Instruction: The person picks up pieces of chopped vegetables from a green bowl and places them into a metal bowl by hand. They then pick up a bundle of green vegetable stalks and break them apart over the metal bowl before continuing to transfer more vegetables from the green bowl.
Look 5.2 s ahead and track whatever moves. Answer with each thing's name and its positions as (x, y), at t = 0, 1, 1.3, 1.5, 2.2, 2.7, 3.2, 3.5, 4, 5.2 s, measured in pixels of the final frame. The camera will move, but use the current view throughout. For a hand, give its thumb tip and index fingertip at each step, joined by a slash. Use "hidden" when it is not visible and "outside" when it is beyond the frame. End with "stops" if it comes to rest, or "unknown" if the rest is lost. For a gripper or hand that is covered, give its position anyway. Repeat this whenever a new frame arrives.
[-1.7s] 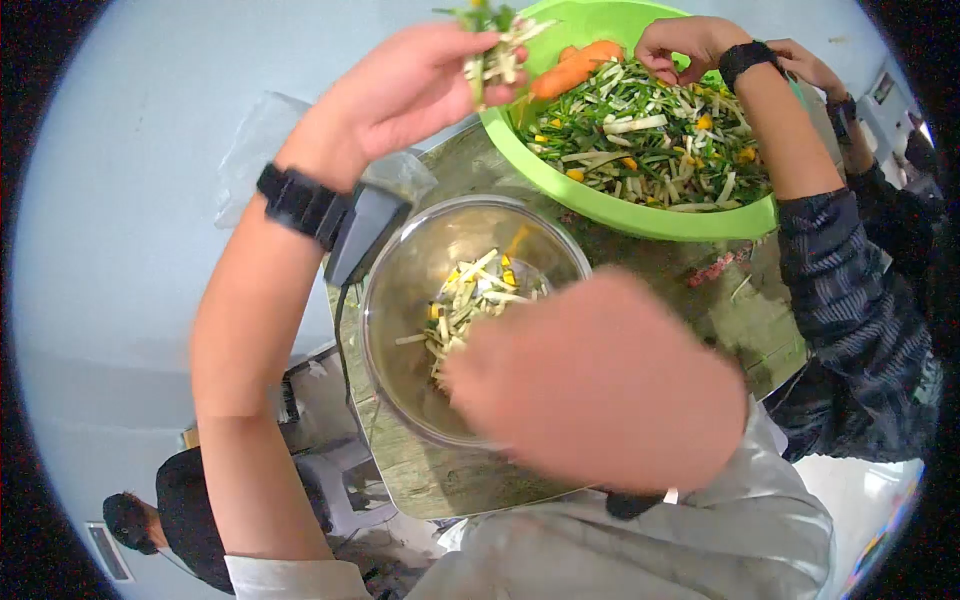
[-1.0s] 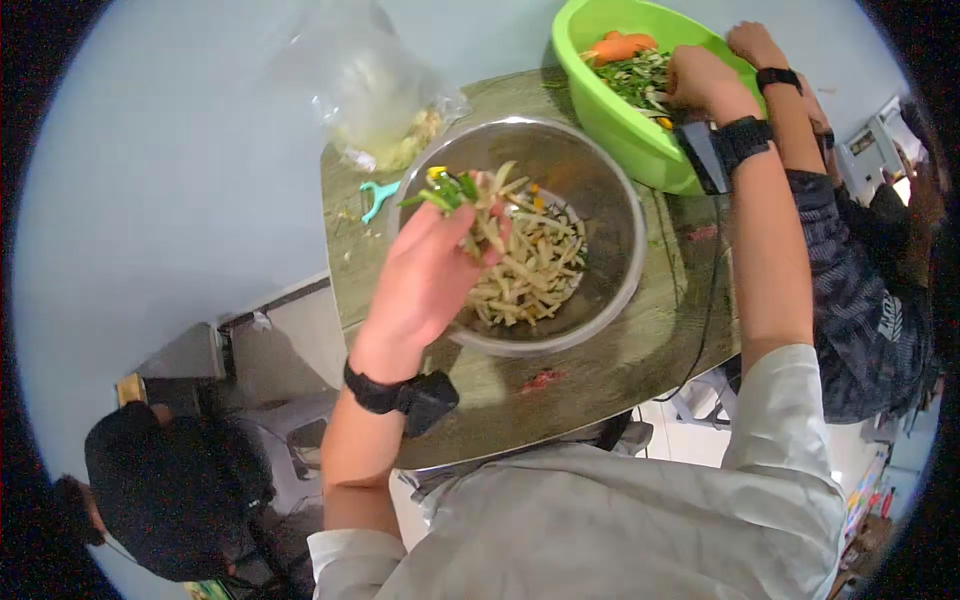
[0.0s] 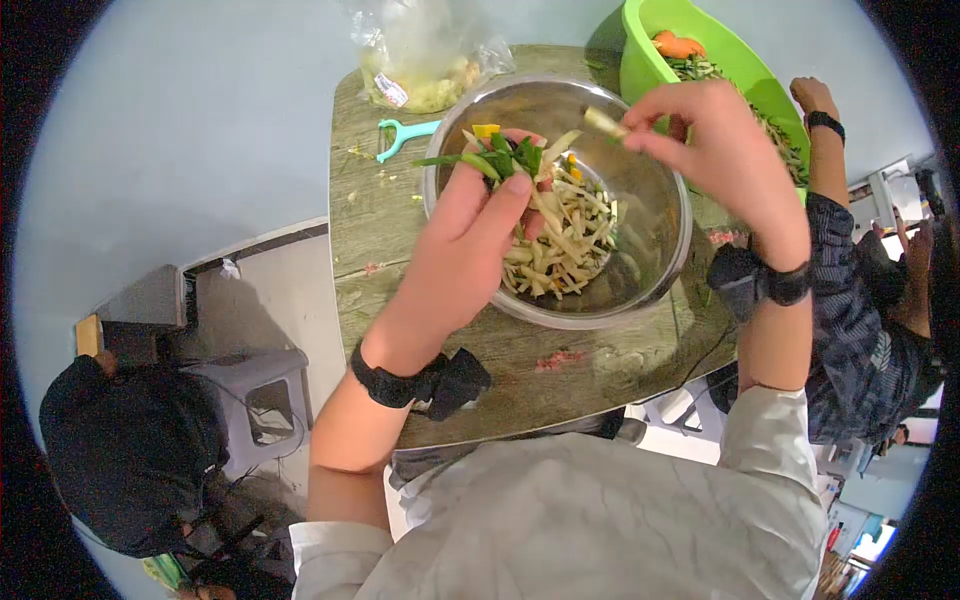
bunch of green and pale vegetable strips: (506, 160) (520, 169) (515, 169) (507, 170) (518, 169) (522, 169) (524, 169) (522, 168) (521, 170) (514, 167)
long green stalk piece: (444, 160) (457, 164) (462, 165) (459, 166) (466, 162) (476, 152) (707, 12) hidden hidden hidden
green leaf piece: hidden hidden hidden hidden hidden hidden (550, 168) (550, 167) (544, 174) (628, 98)
left hand: (520, 177)/(534, 145) (532, 193)/(545, 162) (535, 191)/(544, 160) (534, 190)/(535, 152) (536, 192)/(540, 167) (535, 189)/(542, 152) (533, 190)/(543, 149) (533, 187)/(542, 150) stops
right hand: (635, 137)/(639, 123) (729, 45)/(733, 40) (549, 156)/(543, 125) (528, 157)/(535, 135) (526, 129)/(530, 123) (547, 116)/(541, 107) (751, 24)/(756, 12) (708, 83)/(699, 64) (569, 176)/(551, 147) (660, 79)/(655, 64)

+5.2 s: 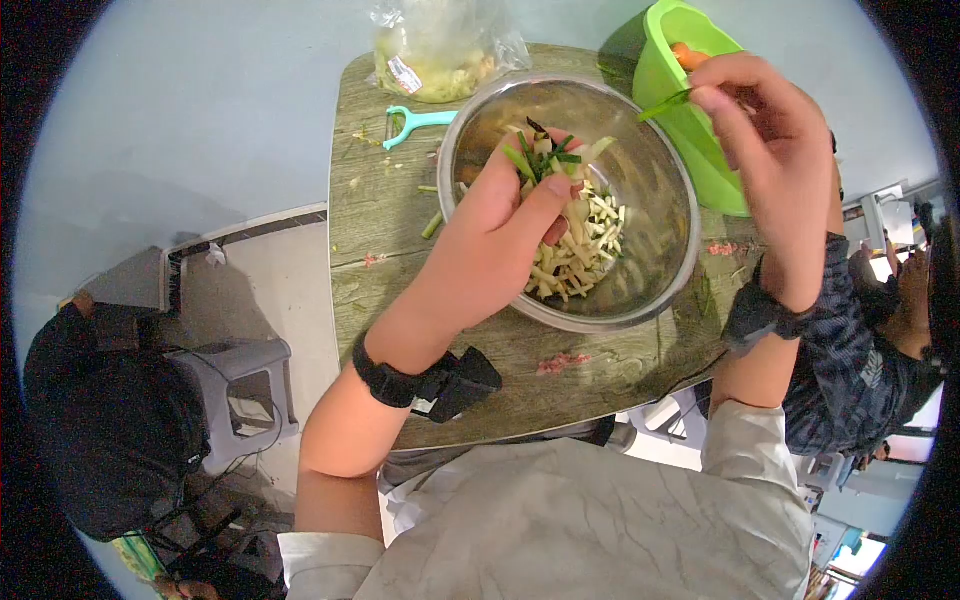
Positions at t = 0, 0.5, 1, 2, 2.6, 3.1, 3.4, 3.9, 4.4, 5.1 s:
right hand: (700, 91)/(695, 76) (714, 121)/(710, 99) (638, 130)/(629, 115) (589, 158)/(591, 138) (616, 134)/(618, 121) (763, 89)/(765, 82) (745, 70)/(742, 62) (748, 74)/(750, 63) (635, 144)/(623, 122) (609, 141)/(604, 133)

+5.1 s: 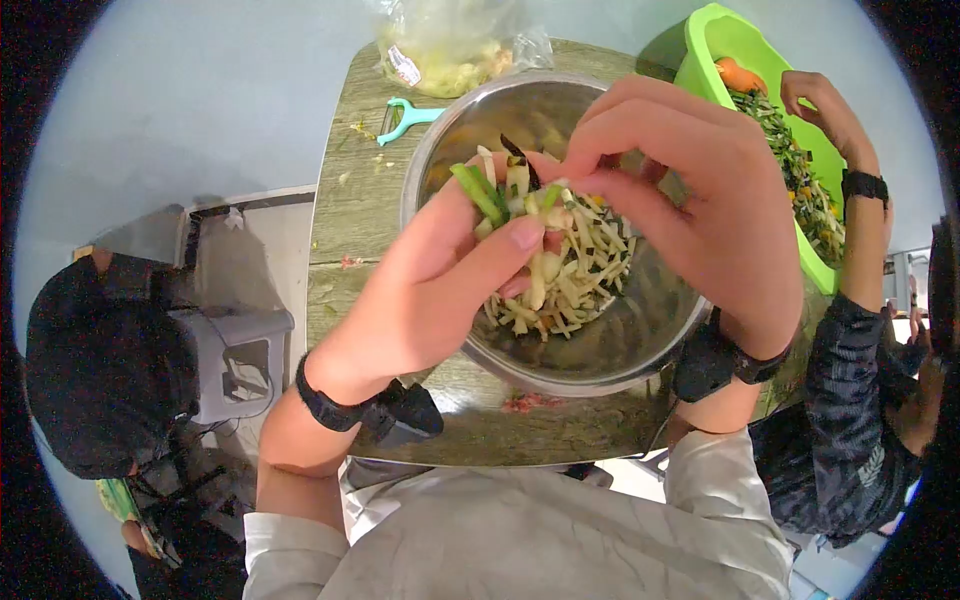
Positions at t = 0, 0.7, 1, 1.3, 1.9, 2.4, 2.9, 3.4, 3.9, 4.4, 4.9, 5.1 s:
bunch of green and pale vegetable strips: (507, 195) (504, 193) (502, 189) (503, 193) (506, 194) (502, 189) (500, 187) (501, 184) (493, 179) stops
light green stalk piece: (550, 196) (752, 132) (814, 119) hidden hidden hidden hidden hidden hidden hidden hidden hidden
white vegetable strip: hidden (541, 190) (556, 177) (558, 179) (601, 154) hidden hidden hidden hidden hidden hidden hidden
curved pale vegetable strip: hidden hidden hidden hidden hidden (549, 211) (547, 206) (553, 191) (566, 185) (627, 165) hidden hidden
pale green-tipped vegetable strip: hidden hidden hidden hidden hidden hidden hidden (537, 206) (536, 211) (537, 216) stops
left hand: (523, 221)/(547, 169) (525, 221)/(549, 172) (524, 218)/(542, 175) (528, 219)/(544, 179) (526, 220)/(547, 175) (522, 218)/(548, 171) (523, 216)/(545, 167) (523, 211)/(542, 163) (511, 196)/(533, 161) (509, 191)/(528, 158) (512, 196)/(533, 159) (516, 198)/(537, 164)
right hand: (602, 170)/(592, 160) (590, 182)/(560, 159) (765, 91)/(759, 65) (811, 107)/(811, 96) (645, 134)/(636, 118) (586, 224)/(574, 196) (584, 209)/(570, 186) (594, 192)/(581, 173) (617, 181)/(608, 162) (672, 168)/(668, 147) (580, 218)/(561, 190) (600, 208)/(581, 184)

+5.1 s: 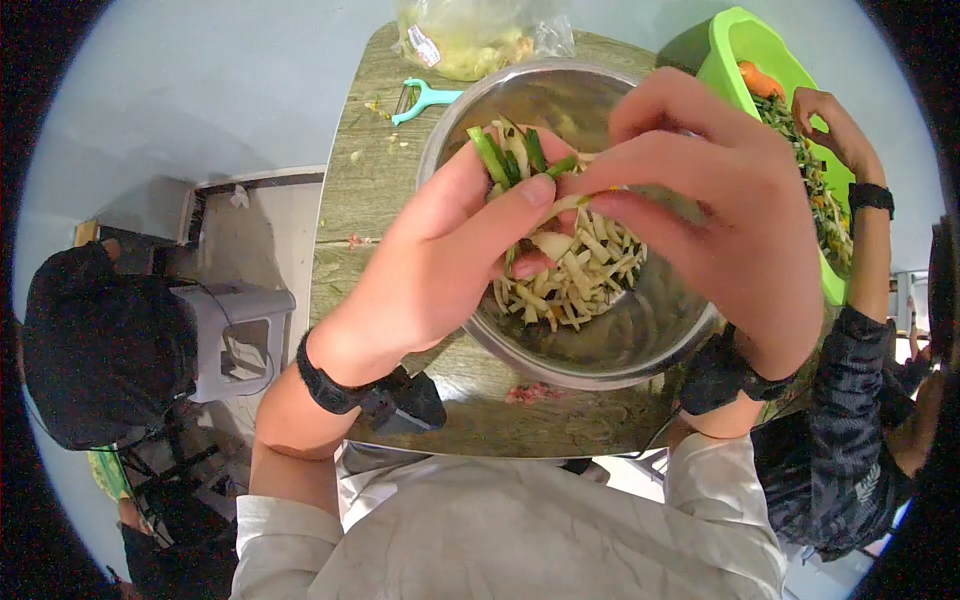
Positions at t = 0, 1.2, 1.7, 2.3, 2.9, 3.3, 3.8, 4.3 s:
pale green-tipped vegetable strip: (561, 207) (565, 200) (669, 180) hidden hidden hidden hidden hidden
thin white vegetable sliver: hidden hidden (566, 206) (569, 203) (573, 202) (567, 205) (629, 186) hidden
left hand: (538, 183)/(560, 151) (532, 182)/(555, 150) (535, 179)/(557, 154) (538, 175)/(558, 148) (539, 180)/(567, 147) (536, 177)/(570, 147) (544, 182)/(574, 157) (559, 193)/(596, 177)
right hand: (623, 199)/(608, 173) (649, 192)/(647, 161) (722, 197)/(725, 166) (616, 261)/(608, 238) (656, 212)/(651, 183) (611, 207)/(603, 184) (659, 205)/(643, 159) (602, 185)/(584, 153)

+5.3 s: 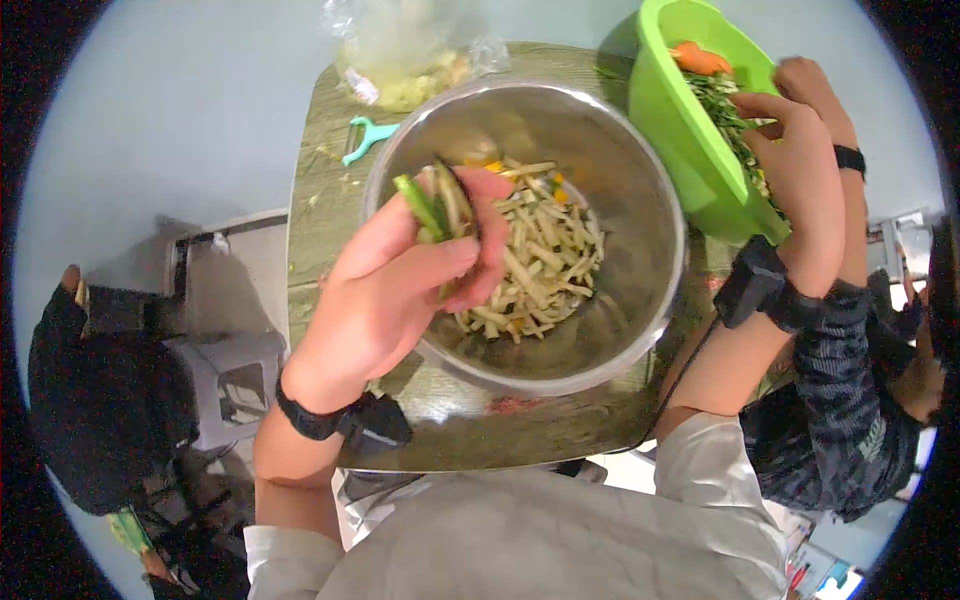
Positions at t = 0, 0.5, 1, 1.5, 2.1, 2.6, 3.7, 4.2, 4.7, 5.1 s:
bunch of green and pale vegetable strips: (441, 207) (451, 216) (441, 212) (451, 219) (453, 218) (455, 214) (436, 221) (446, 223) (441, 229) (448, 243)
dark-skinned eggplant strip: (458, 189) (465, 187) (590, 153) hidden hidden hidden hidden hidden hidden hidden
green stalk piece: hidden hidden (451, 216) (472, 223) (481, 191) (485, 209) hidden hidden hidden hidden
wide pale eggplant strip: hidden hidden (460, 200) (481, 215) (477, 193) (476, 208) (482, 169) (496, 185) hidden hidden
slender white vegetable strip: hidden hidden (439, 186) (451, 191) (447, 190) (452, 192) (434, 180) (447, 190) (450, 196) (487, 175)
bright green stalk piece: (418, 207) (431, 213) (423, 206) (433, 208) (428, 204) (432, 205) (409, 189) (422, 200) (431, 211) (436, 216)
left hand: (471, 248)/(500, 186) (480, 254)/(499, 238) (473, 249)/(518, 181) (484, 252)/(504, 231) (478, 226)/(520, 189) (480, 226)/(515, 204) (440, 195)/(515, 174) (463, 218)/(510, 180) (467, 260)/(524, 195) (471, 273)/(530, 213)
right hand: (746, 123)/(744, 101) (502, 192)/(466, 161) (614, 141)/(595, 119) (479, 194)/(482, 177) (500, 148)/(496, 141) (521, 210)/(473, 180) (759, 106)/(768, 86) (539, 174)/(522, 143) (521, 159)/(504, 131) (545, 167)/(523, 139)

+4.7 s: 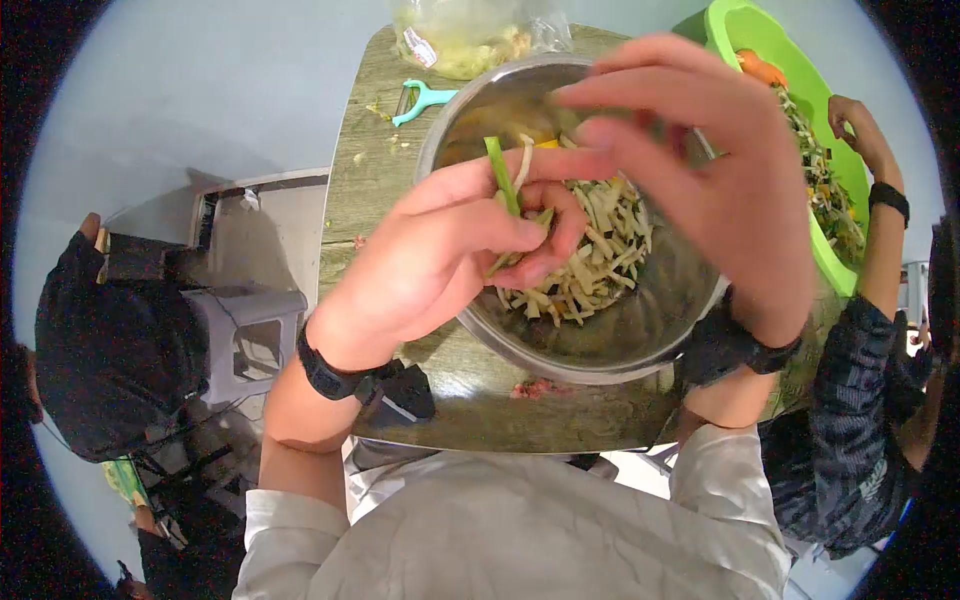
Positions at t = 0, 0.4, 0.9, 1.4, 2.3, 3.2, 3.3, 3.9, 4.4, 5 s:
bunch of green and pale vegetable strips: (510, 192) (514, 208) (512, 207) (519, 215) (516, 227) (525, 236) (526, 235) (512, 249) (503, 248) (521, 249)
slender white vegetable strip: (523, 159) (567, 142) hidden hidden hidden hidden hidden hidden hidden hidden
bright green stalk piece: (501, 172) (505, 178) (499, 173) (509, 178) (514, 181) (787, 60) (809, 58) hidden hidden hidden
stubby pale vegetable strip: hidden hidden hidden hidden (504, 230) (512, 225) (514, 226) (510, 218) (504, 213) (557, 175)
left hand: (539, 227)/(596, 171) (541, 242)/(600, 190) (519, 253)/(602, 177) (520, 261)/(584, 168) (455, 92)/(601, 184) (509, 99)/(609, 182) (510, 98)/(608, 180) (465, 105)/(581, 174) (469, 98)/(587, 180) (480, 102)/(607, 162)
right hand: (602, 132)/(588, 101) (625, 144)/(611, 111) (631, 181)/(619, 146) (589, 219)/(578, 193) (567, 180)/(543, 144) (811, 71)/(810, 58) (819, 77)/(821, 67) (545, 216)/(531, 176) (526, 227)/(519, 195) (596, 179)/(608, 144)

